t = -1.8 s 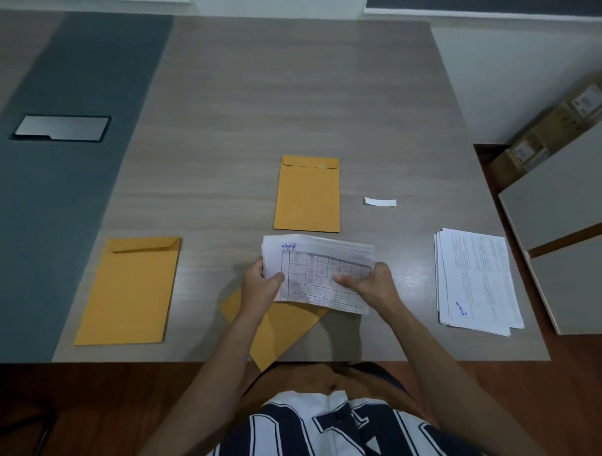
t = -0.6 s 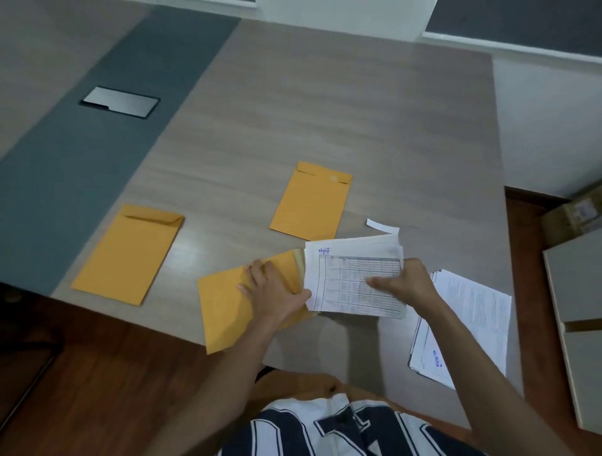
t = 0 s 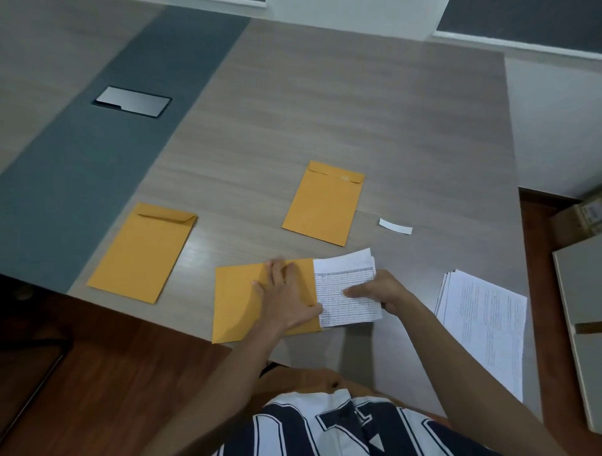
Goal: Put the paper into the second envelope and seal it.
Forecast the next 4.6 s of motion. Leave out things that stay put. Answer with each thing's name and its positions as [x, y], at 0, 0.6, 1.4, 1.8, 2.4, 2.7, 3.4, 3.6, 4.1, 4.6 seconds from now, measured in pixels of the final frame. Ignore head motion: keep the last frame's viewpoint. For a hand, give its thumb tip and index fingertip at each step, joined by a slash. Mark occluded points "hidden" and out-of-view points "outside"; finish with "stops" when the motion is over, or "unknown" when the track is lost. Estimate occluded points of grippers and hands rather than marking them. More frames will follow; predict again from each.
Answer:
yellow envelope: [266, 300] [270, 296] [281, 294] stops
white adhesive backing strip: hidden hidden [344, 275] [344, 275] [340, 287] [341, 287] [341, 287] [342, 288] [341, 289] [339, 277]
left hand: [323, 307]/[293, 263] [307, 333]/[315, 256] [318, 330]/[324, 248] [321, 329]/[327, 249] [321, 327]/[318, 268] [323, 315]/[321, 265] stops
right hand: [346, 299]/[347, 285] [338, 289]/[339, 283] [327, 287]/[322, 294] [328, 291]/[318, 292] [343, 286]/[342, 284] [340, 285]/[340, 269] [339, 279]/[341, 270] [338, 275]/[342, 270] [337, 269]/[341, 269] [342, 260]/[345, 260]

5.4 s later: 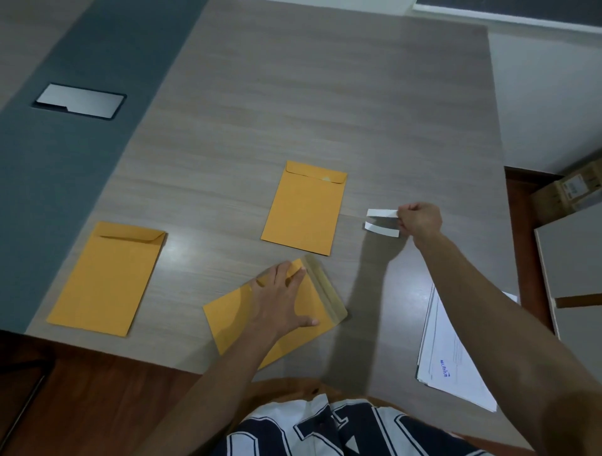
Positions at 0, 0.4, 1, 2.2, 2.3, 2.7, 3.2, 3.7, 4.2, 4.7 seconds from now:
yellow envelope: [270, 316] [271, 315] [277, 326] [284, 333] [285, 333] [284, 334] [285, 334] [283, 333] [300, 251] [305, 209]
left hand: [319, 317]/[301, 264] [318, 318]/[301, 265] [314, 309]/[297, 268] [281, 307]/[286, 273] [285, 307]/[287, 273] [308, 327]/[316, 294] [280, 304]/[280, 278] [295, 298]/[294, 269] [288, 205]/[284, 195] [297, 167]/[290, 156]
right hand: [402, 212]/[398, 213] [401, 213]/[401, 215] [323, 301]/[337, 280] [339, 333]/[340, 321] [338, 332]/[339, 324] [338, 331]/[337, 321] [334, 325]/[336, 318] [318, 310]/[334, 295] [332, 214]/[339, 207] [337, 176]/[338, 169]

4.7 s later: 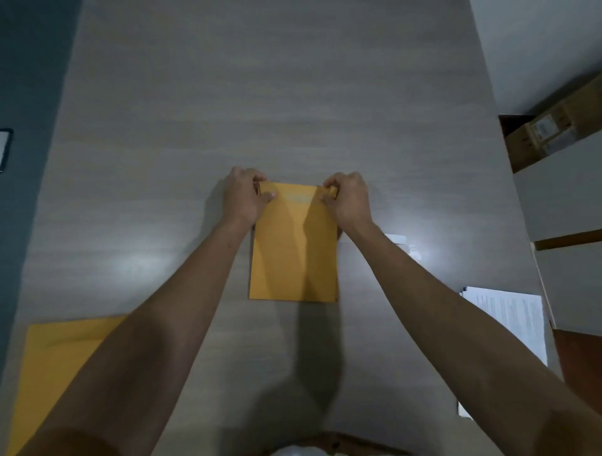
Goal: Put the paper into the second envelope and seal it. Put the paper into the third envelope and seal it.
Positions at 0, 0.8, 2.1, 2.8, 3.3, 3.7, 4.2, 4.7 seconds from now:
yellow envelope: [295, 242] [297, 261] [299, 251] stops
yellow envelope: [56, 376] [56, 376] [56, 376] [159, 367] [247, 398] [255, 400] [258, 405] [256, 412]
yellow envelope: [296, 236] [297, 261] hidden hidden hidden hidden hidden hidden
paper sheets with printed text: [508, 329] [508, 329] [508, 329] [508, 329] [508, 329] [508, 329] [508, 329] [490, 342]
left hand: [275, 193]/[263, 180] [274, 218]/[263, 213] [236, 252]/[235, 232] [188, 387]/[165, 367] [284, 417]/[276, 413] [317, 417]/[301, 362] [335, 404]/[322, 361] [488, 391]/[462, 364]
right hand: [327, 196]/[326, 187] [311, 214]/[319, 201] [298, 243]/[296, 230] [232, 355]/[237, 329] [324, 391]/[323, 385] [345, 394]/[346, 393] [403, 378]/[408, 370] [533, 382]/[560, 372]

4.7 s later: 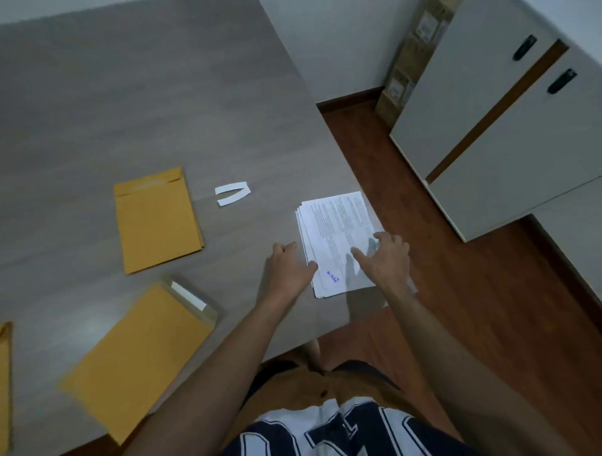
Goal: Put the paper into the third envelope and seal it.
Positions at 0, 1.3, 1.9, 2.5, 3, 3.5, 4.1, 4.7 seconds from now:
paper sheets with printed text: [344, 243] [342, 243] [345, 242] [345, 241] [304, 217] [245, 221] [258, 265] [261, 257]
left hand: [313, 263]/[301, 256] [326, 245]/[311, 239] [333, 246]/[315, 230] [338, 237]/[325, 228] [300, 228]/[295, 220] [206, 249]/[192, 240] [224, 287]/[211, 273] [211, 279]/[205, 258]
right hand: [353, 248]/[376, 236] [349, 250]/[375, 234] [351, 250]/[378, 233] [351, 251]/[378, 233] [340, 222]/[364, 208] [277, 224]/[282, 211] [268, 273]/[280, 260] [270, 269]/[281, 255]

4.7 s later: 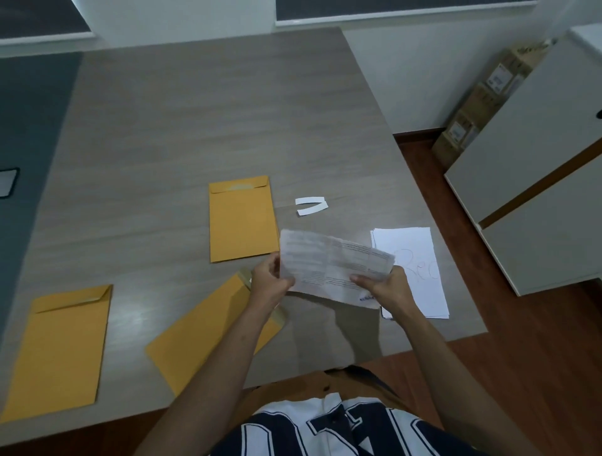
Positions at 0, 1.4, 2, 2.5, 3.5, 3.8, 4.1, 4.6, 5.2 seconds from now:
yellow envelope: [211, 334] [215, 342] [215, 338] [220, 341] [226, 333] [229, 332] [233, 332] stops
paper sheets with printed text: [334, 268] [275, 307] [276, 302] [276, 302] [278, 296] hidden hidden hidden hidden
left hand: [293, 279]/[290, 259] [273, 321]/[221, 298] [266, 354]/[244, 276] [271, 354]/[240, 278] [280, 344]/[248, 269] [281, 343]/[251, 270] [282, 339]/[255, 283] [275, 314]/[259, 274] [276, 314]/[258, 274]
right hand: [352, 279]/[361, 269] [289, 311]/[284, 297] [286, 298]/[283, 292] [287, 297]/[285, 291] [276, 295]/[278, 297] [275, 302]/[269, 305] [282, 293]/[279, 295] [277, 287]/[276, 277] [273, 277]/[276, 274]

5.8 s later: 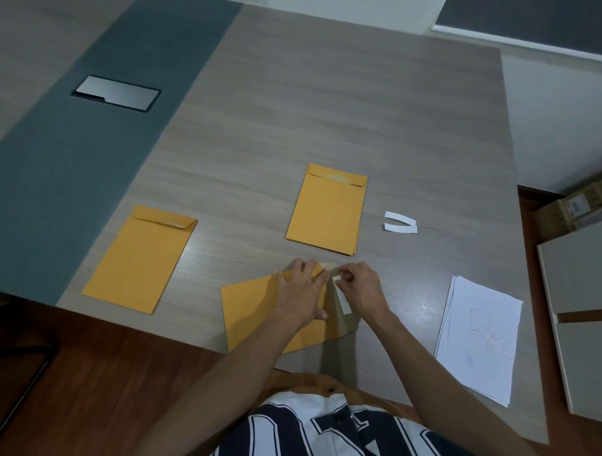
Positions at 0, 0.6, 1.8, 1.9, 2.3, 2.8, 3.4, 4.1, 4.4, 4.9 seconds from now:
yellow envelope: [282, 308] [282, 309] [290, 312] [291, 310] [295, 308] [295, 308] [309, 319] [301, 321] stops
white adhesive backing strip: [342, 295] [342, 296] [368, 240] [383, 219] [402, 201] [398, 207] stops
left hand: [327, 313]/[324, 269] [327, 315]/[324, 269] [335, 295]/[316, 255] [337, 289]/[314, 252] [337, 282]/[311, 247] [335, 285]/[311, 247] [317, 295]/[300, 250] [293, 299]/[293, 276] [296, 298]/[298, 268] [316, 305]/[319, 275]
right hand: [339, 280]/[340, 270] [337, 281]/[341, 275] [381, 234]/[382, 234] [399, 222]/[402, 221] [421, 204]/[419, 201] [418, 206]/[420, 202] [338, 290]/[347, 258] [321, 301]/[317, 274] [355, 315]/[340, 287] [356, 313]/[344, 284]

